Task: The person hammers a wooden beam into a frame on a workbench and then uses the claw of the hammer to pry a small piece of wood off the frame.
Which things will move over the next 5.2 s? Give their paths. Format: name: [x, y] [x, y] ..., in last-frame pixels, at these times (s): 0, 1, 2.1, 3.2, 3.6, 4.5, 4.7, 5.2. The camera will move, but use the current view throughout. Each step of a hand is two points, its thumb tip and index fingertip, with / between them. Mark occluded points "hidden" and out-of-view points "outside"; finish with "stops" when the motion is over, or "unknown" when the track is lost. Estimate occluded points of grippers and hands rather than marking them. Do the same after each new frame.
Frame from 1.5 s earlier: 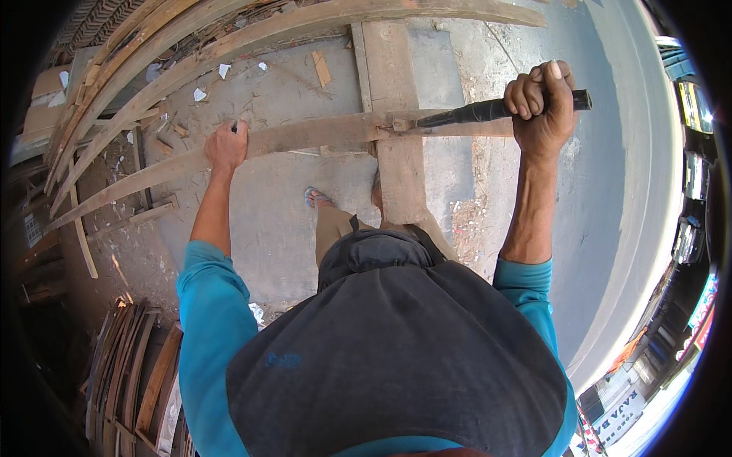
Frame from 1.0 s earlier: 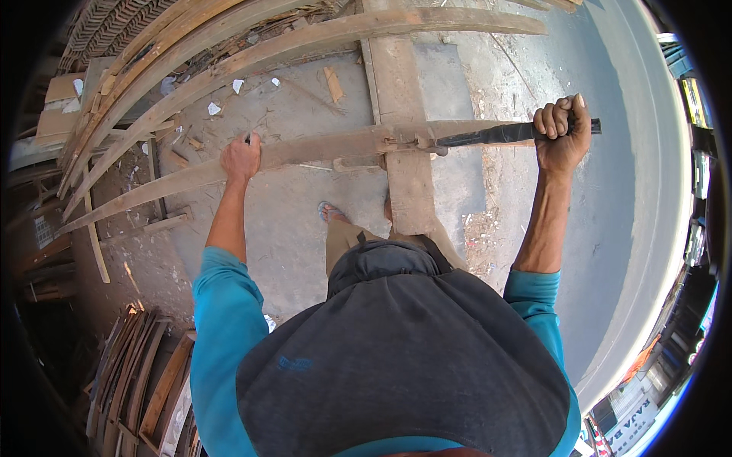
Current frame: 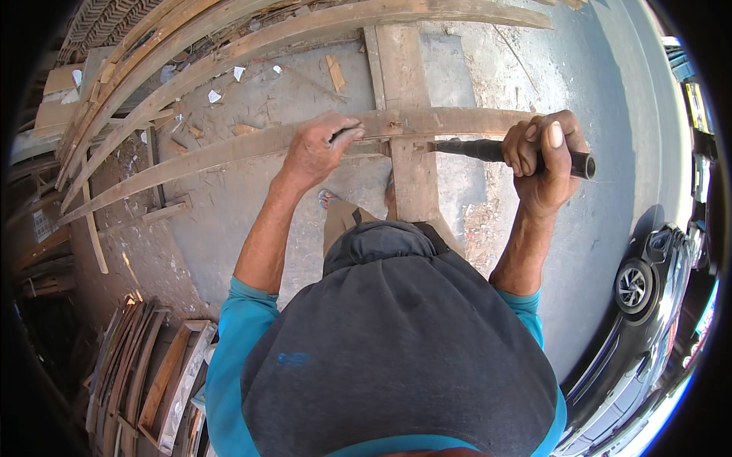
black claw hammer: [492, 151] [424, 132] [406, 107] [448, 81] [539, 146] [399, 151] [298, 146] [225, 142]
long wooden beam: [297, 134] [297, 133] [318, 134] [322, 133] [323, 134] [220, 151] stops
left hand: [359, 144]/[353, 116] [304, 152]/[287, 124] [301, 154]/[284, 130] [301, 154]/[283, 129] [301, 154]/[285, 122] [290, 141]/[266, 119] [292, 217]/[278, 205] [272, 275]/[275, 281]
right hand: [557, 128]/[539, 141] [464, 90]/[464, 113] [403, 78]/[412, 91] [458, 27]/[451, 29] [613, 164]/[609, 160] [482, 103]/[473, 102] [330, 106]/[335, 108] [201, 144]/[208, 139]

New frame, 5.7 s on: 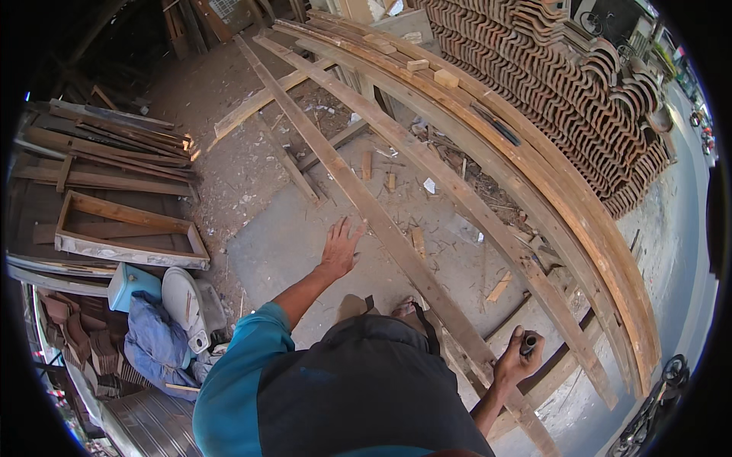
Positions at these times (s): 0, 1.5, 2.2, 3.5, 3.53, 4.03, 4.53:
black claw hammer: [527, 346] [428, 367] [493, 374] [483, 337] [491, 343] [511, 312] [482, 323]
long wooden beam: [360, 197] [403, 214] [414, 216] [406, 214] stops
left hand: [357, 256]/[359, 222] [395, 208]/[398, 196] [413, 192]/[408, 182] [409, 190]/[401, 185] stops
right hand: [519, 328]/[519, 338] [430, 389]/[436, 384] [471, 376]/[461, 374] [469, 334]/[465, 338] [480, 338]/[476, 342] [477, 309]/[473, 319] [470, 320]/[465, 330]

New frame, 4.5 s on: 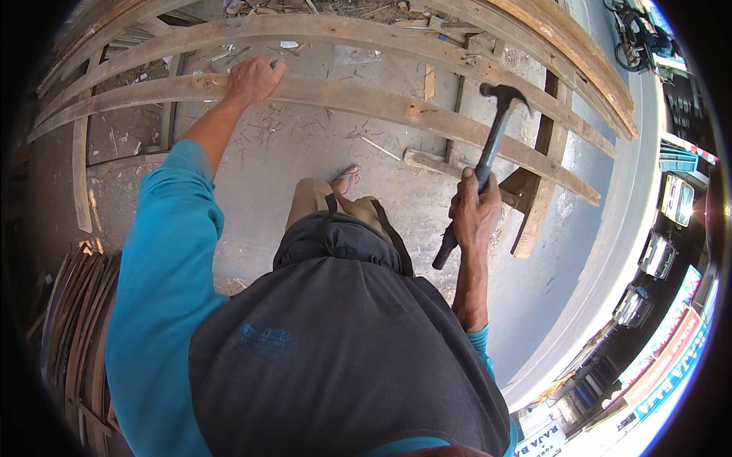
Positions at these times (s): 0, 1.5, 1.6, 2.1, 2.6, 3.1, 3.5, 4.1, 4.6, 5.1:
black claw hammer: [485, 166] [596, 305] [541, 271] [584, 288] [510, 179] [433, 172] [524, 223] [490, 178] [498, 178] [503, 172]
right hand: [472, 172]/[470, 181] [593, 268]/[575, 248] [511, 211]/[502, 208] [555, 242]/[552, 238] [481, 177]/[475, 190] [416, 176]/[419, 187] [475, 183]/[470, 190] [472, 170]/[470, 179] [478, 170]/[478, 178] [485, 170]/[486, 180]

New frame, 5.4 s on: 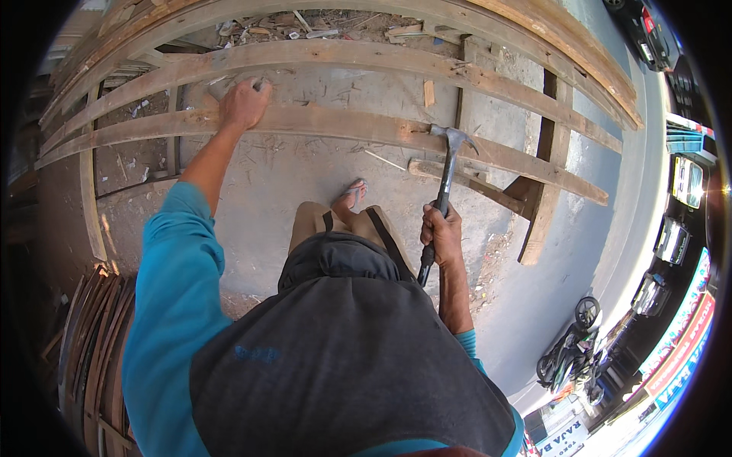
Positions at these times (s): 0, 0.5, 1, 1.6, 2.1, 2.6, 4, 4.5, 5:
black claw hammer: [443, 194] [441, 200] [433, 196] [486, 188] [471, 185] [444, 201] [534, 197] [417, 190] [414, 191]
long wooden beam: [295, 120] [298, 119] [299, 116] [297, 114] [296, 113] [294, 114] [296, 114] [284, 116] [237, 117]
right hand: [429, 206]/[432, 209] [429, 209]/[433, 216] [424, 204]/[425, 210] [471, 200]/[464, 208] [459, 201]/[457, 209] [432, 197]/[431, 210] [485, 210]/[481, 214] [404, 201]/[410, 211] [398, 200]/[402, 207]

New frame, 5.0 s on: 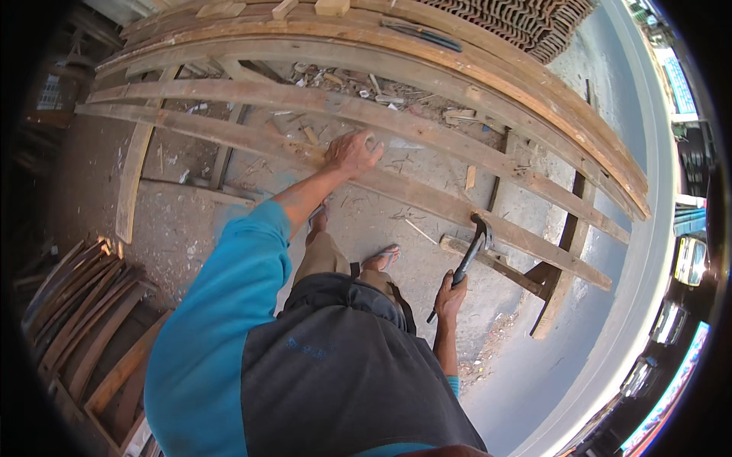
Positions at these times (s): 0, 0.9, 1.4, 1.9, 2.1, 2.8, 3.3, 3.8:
black claw hammer: [463, 265] [450, 263] [370, 302] [361, 337] [374, 343] [286, 244] [295, 246] [280, 305]
long wooden beam: [332, 163] [298, 157] [296, 171] [268, 172] [266, 169] [252, 170] stops
left hand: [379, 150]/[370, 140] [233, 160]/[237, 129] [225, 161]/[227, 139] [222, 176]/[225, 147] [227, 177]/[232, 148] [237, 185]/[240, 158] stops
right hand: [450, 271]/[450, 277] [434, 264]/[431, 275] [360, 309]/[358, 316] [351, 340]/[343, 350] [361, 345]/[354, 352] [280, 267]/[290, 268] [277, 259]/[289, 265] [252, 263]/[267, 266]

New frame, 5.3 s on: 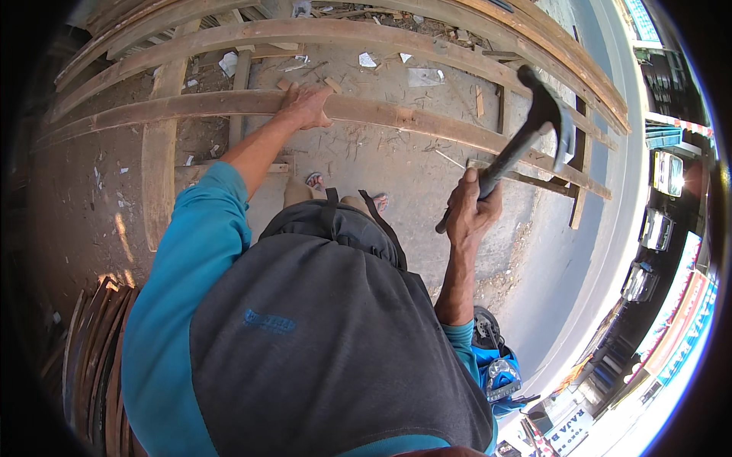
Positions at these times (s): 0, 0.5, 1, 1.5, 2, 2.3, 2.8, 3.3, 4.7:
black claw hammer: [503, 160] [442, 183] [462, 153] [442, 167] [426, 179] [595, 217] [493, 142] [433, 160] hidden
long wooden beam: [337, 106] [337, 108] [342, 108] [339, 102] [346, 99] [343, 99] [343, 96] [347, 94] [318, 91]
left hand: [329, 125]/[328, 96] [329, 122]/[328, 93] [324, 123]/[321, 92] [330, 119]/[328, 89] [333, 112]/[331, 82] [328, 115]/[329, 85] [329, 112]/[333, 82] [331, 109]/[333, 80] [236, 101]/[224, 59]
right hand: [470, 174]/[469, 180] [430, 188]/[432, 202] [443, 173]/[447, 180] [434, 179]/[441, 190] [419, 186]/[428, 195] [556, 197]/[540, 177] [466, 158]/[464, 170] [418, 168]/[423, 180] [393, 277]/[394, 288]

